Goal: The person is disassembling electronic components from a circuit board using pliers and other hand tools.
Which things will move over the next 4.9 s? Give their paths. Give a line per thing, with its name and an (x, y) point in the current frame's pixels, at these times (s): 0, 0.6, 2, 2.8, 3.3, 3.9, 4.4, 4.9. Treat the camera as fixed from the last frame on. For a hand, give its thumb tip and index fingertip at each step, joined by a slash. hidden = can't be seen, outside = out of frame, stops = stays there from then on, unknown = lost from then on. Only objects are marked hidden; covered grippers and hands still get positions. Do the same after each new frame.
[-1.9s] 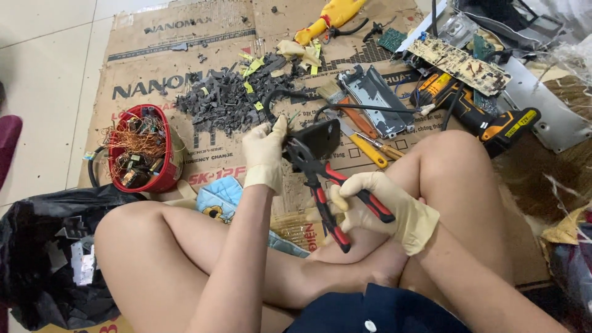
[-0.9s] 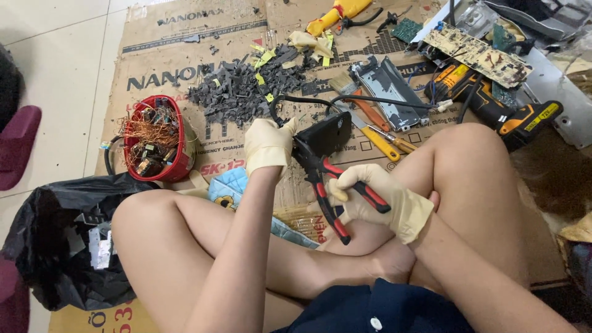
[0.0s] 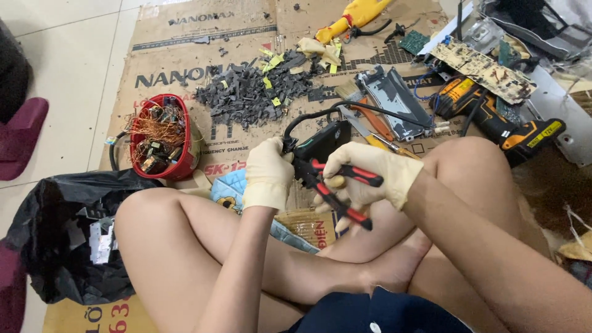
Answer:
red and black pliers: (329, 182) (323, 183) (323, 185) (330, 195) (315, 200) (322, 202) (331, 202) (332, 195)
short black cable: (310, 116) (309, 117) (306, 123) (292, 157) (297, 138) (303, 115) (294, 114) (293, 114)
black cable with white connector: (379, 110) (379, 111) (377, 108) (367, 103) (369, 103) (373, 110) (378, 111) (379, 109)
left hand: (289, 154)/(284, 152) (289, 154)/(285, 146) (294, 161)/(294, 151) (301, 165)/(301, 159) (310, 153)/(301, 156) (299, 134)/(291, 153) (291, 132)/(294, 149) (284, 131)/(291, 144)
right hand: (324, 171)/(340, 173) (323, 181)/(336, 181) (327, 211)/(328, 206) (335, 201)/(328, 201) (314, 211)/(303, 215) (322, 214)/(313, 217) (343, 228)/(339, 217) (339, 218)/(324, 214)

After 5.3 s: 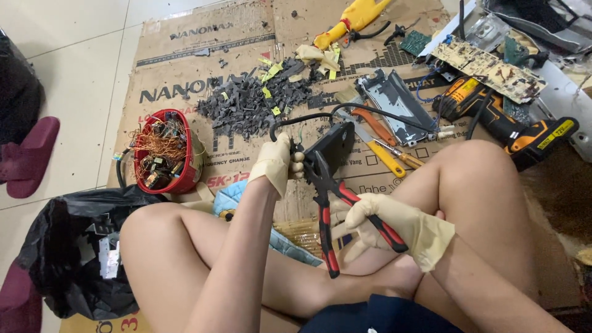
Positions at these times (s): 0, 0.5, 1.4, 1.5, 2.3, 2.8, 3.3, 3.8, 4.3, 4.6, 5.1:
red and black pliers: (335, 198) (330, 186) (323, 180) (325, 187) (316, 208) (315, 210) (315, 207) (318, 207) (314, 207) (317, 210) (318, 222)
short black cable: (294, 120) (294, 111) (279, 85) (279, 106) (284, 134) (290, 138) (294, 135) (295, 134) (295, 132) (295, 131) (255, 133)
black plastic cover sheet: (333, 148) (335, 145) (324, 143) (323, 146) (321, 155) (322, 158) (322, 156) (323, 155) (323, 156) (324, 156) (318, 161)
black cable with white connector: (381, 112) (382, 111) (368, 111) (367, 113) (368, 110) (369, 109) (370, 109) (372, 109) (371, 110) (371, 109) (364, 112)
left hand: (289, 138)/(294, 148) (284, 134)/(294, 146) (267, 134)/(277, 142) (265, 136)/(275, 144) (298, 164)/(263, 174) (288, 183)/(281, 186) (285, 151)/(267, 170) (276, 156)/(273, 169) (278, 155)/(273, 165) (278, 152)/(275, 164) (254, 135)/(254, 145)
right hand: (339, 221)/(315, 209) (344, 204)/(321, 193) (334, 192)/(312, 184) (344, 196)/(319, 189) (316, 223)/(305, 211) (311, 230)/(296, 216) (314, 227)/(299, 210) (310, 214)/(303, 203) (301, 206)/(299, 210) (294, 219)/(303, 219) (301, 222)/(300, 223)

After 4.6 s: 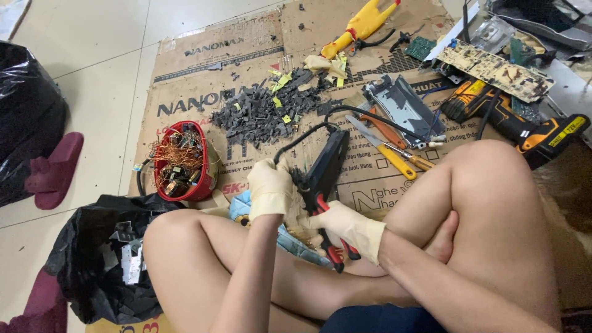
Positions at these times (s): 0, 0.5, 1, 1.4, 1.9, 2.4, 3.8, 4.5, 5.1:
red and black pliers: (324, 215) (325, 227) (352, 204) (370, 212) (366, 222) (369, 222) (367, 208) stops
short black cable: (300, 138) (261, 141) (234, 153) (238, 162) (242, 165) (226, 146) (476, 67) stops
black plastic cover sheet: (329, 162) (323, 167) (323, 167) (323, 167) (323, 167) (323, 167) (320, 166) (328, 143) (317, 144)
left hand: (284, 159)/(281, 171) (260, 143)/(260, 153) (227, 178)/(237, 178) (241, 180)/(244, 183) (244, 181)/(252, 186) (224, 181)/(231, 179) (312, 150)/(292, 150) (308, 173)/(305, 146) (289, 172)/(282, 149)
right hand: (301, 224)/(310, 223) (308, 227)/(308, 229) (343, 193)/(332, 200) (361, 209)/(354, 202) (354, 216)/(353, 211) (357, 215)/(355, 206) (358, 214)/(345, 204) (360, 208)/(349, 193) (359, 211)/(352, 194)

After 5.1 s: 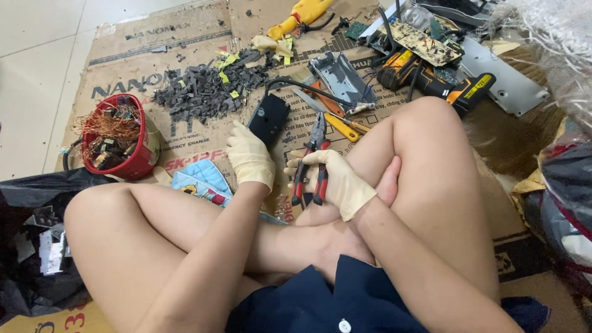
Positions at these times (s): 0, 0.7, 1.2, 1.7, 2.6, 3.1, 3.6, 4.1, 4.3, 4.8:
red and black pliers: (314, 157) (311, 160) (310, 160) (300, 161) (260, 165) stops
black plastic cover sheet: (268, 120) (272, 121) (268, 122) (210, 103) (269, 115) (301, 138) (291, 128) (326, 101) (393, 38) (396, 64)
dark gray power supply block: hidden hidden hidden (240, 132) (240, 132) (240, 132) (240, 132) (240, 132) (240, 132) (253, 126)
black cable with white connector: (310, 88) (310, 86) (309, 87) (300, 88) stops
left hand: (241, 143)/(234, 120) (253, 143)/(244, 137) (256, 137)/(249, 140) (201, 124)/(210, 133) (266, 140)/(276, 150) (281, 148)/(276, 144) (269, 135)/(270, 142) (221, 125)/(240, 136) (227, 135)/(234, 143) (266, 151)/(250, 147)
right hand: (305, 161)/(299, 151) (309, 162)/(295, 154) (306, 162)/(294, 153) (302, 157)/(299, 154) (281, 124)/(285, 120) (317, 139)/(319, 142) (312, 123)/(313, 126) (334, 105)/(341, 114) (412, 46)/(382, 69) (314, 123)/(319, 137)

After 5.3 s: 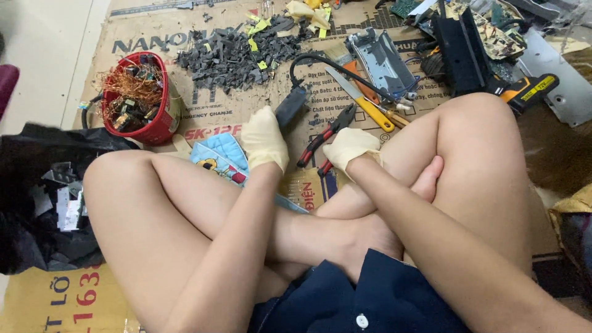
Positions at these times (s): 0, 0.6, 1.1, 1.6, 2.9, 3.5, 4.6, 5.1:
red and black pliers: (330, 134) (343, 102) (339, 103) (326, 121) (363, 89) (378, 92) (397, 109) (397, 109)
dark gray power supply block: (290, 109) (294, 113) (281, 124) (280, 122) (296, 118) (316, 112) (341, 114) (342, 115)
black cable with white connector: (338, 68) (348, 73) (335, 83) (339, 83) (355, 79) (363, 71) (377, 68) (373, 71)
left hand: (272, 127)/(271, 122) (293, 137)/(276, 126) (282, 141)/(266, 131) (287, 142)/(264, 129) (301, 91)/(283, 95) (292, 73)/(294, 75) (310, 80)/(313, 87) (309, 81)/(302, 90)
right hand: (327, 145)/(346, 144) (338, 117)/(335, 110) (335, 115)/(334, 107) (325, 122)/(324, 120) (337, 131)/(343, 131) (338, 126)/(347, 131) (312, 113)/(315, 105) (323, 108)/(328, 115)

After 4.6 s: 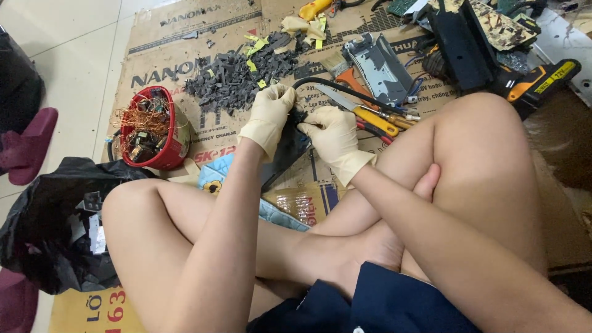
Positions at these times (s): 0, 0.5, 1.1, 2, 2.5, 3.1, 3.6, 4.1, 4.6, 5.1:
red and black pliers: (372, 129) (372, 129) (372, 129) (372, 129) (372, 129) (372, 129) (372, 129) (372, 129) (372, 129) (345, 123)
dark gray power supply block: (285, 153) (290, 151) (282, 150) (279, 156) (281, 156) (299, 161) (280, 152) (269, 146) (273, 132) (273, 136)
black cable with white connector: (340, 88) (341, 88) (334, 85) (348, 87) (338, 86) (357, 97) (351, 93) (312, 80) (320, 22) (313, 73)
left hand: (295, 94)/(298, 101) (299, 92)/(294, 101) (287, 85)/(289, 95) (304, 95)/(310, 91) (307, 106)/(303, 97) (334, 154)/(307, 113) (314, 148)/(300, 127) (292, 135)/(285, 118) (293, 131)/(290, 123) (293, 140)/(283, 110)
right hand: (300, 128)/(301, 120) (307, 123)/(312, 130) (304, 130)/(310, 115) (299, 132)/(299, 125) (303, 132)/(300, 125) (309, 104)/(311, 120) (302, 103)/(304, 119) (306, 76)/(309, 90) (300, 62)/(297, 75) (336, 137)/(376, 113)

